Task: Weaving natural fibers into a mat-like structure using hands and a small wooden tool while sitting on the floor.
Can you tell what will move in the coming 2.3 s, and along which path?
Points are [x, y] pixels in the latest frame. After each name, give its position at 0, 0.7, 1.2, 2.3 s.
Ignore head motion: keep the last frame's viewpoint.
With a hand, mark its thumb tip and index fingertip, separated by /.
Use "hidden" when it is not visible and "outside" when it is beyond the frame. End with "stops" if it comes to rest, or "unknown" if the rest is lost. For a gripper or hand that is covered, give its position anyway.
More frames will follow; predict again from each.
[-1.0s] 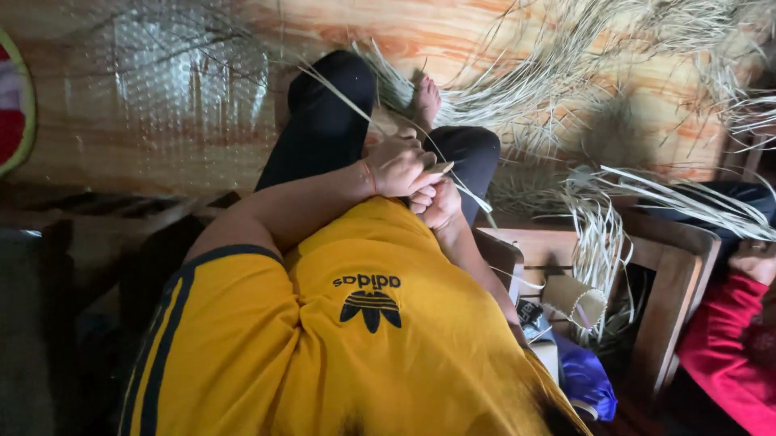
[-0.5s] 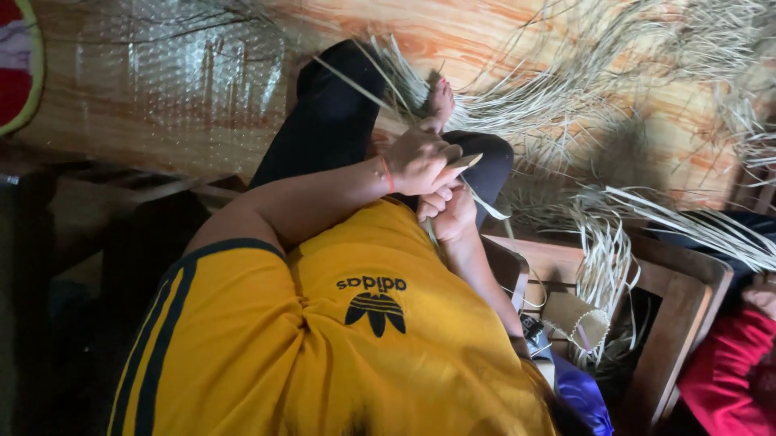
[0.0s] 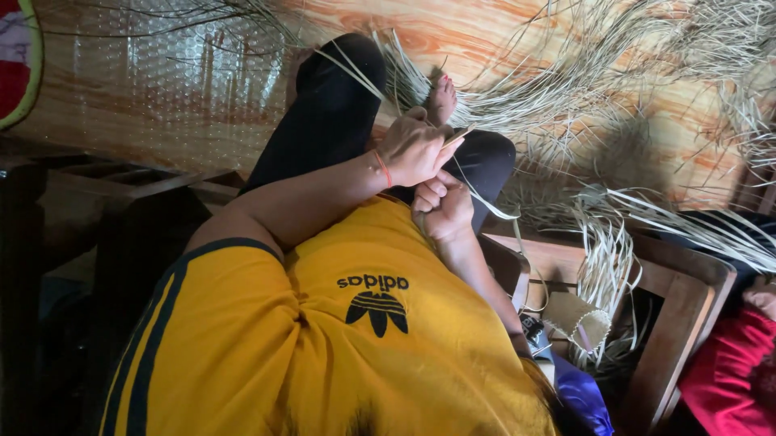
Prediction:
small wooden tool: [455, 137] [325, 9] [380, 51] [444, 142]
long pale fiber strip: [466, 182] [399, 161] [394, 164] [450, 166]
left hand: [463, 142]/[446, 145] [330, 9]/[329, 3] [386, 58]/[372, 82] [445, 151]/[423, 159]
right hand: [436, 169]/[442, 179] [418, 185]/[416, 191] [412, 185]/[407, 191] [416, 178]/[420, 200]

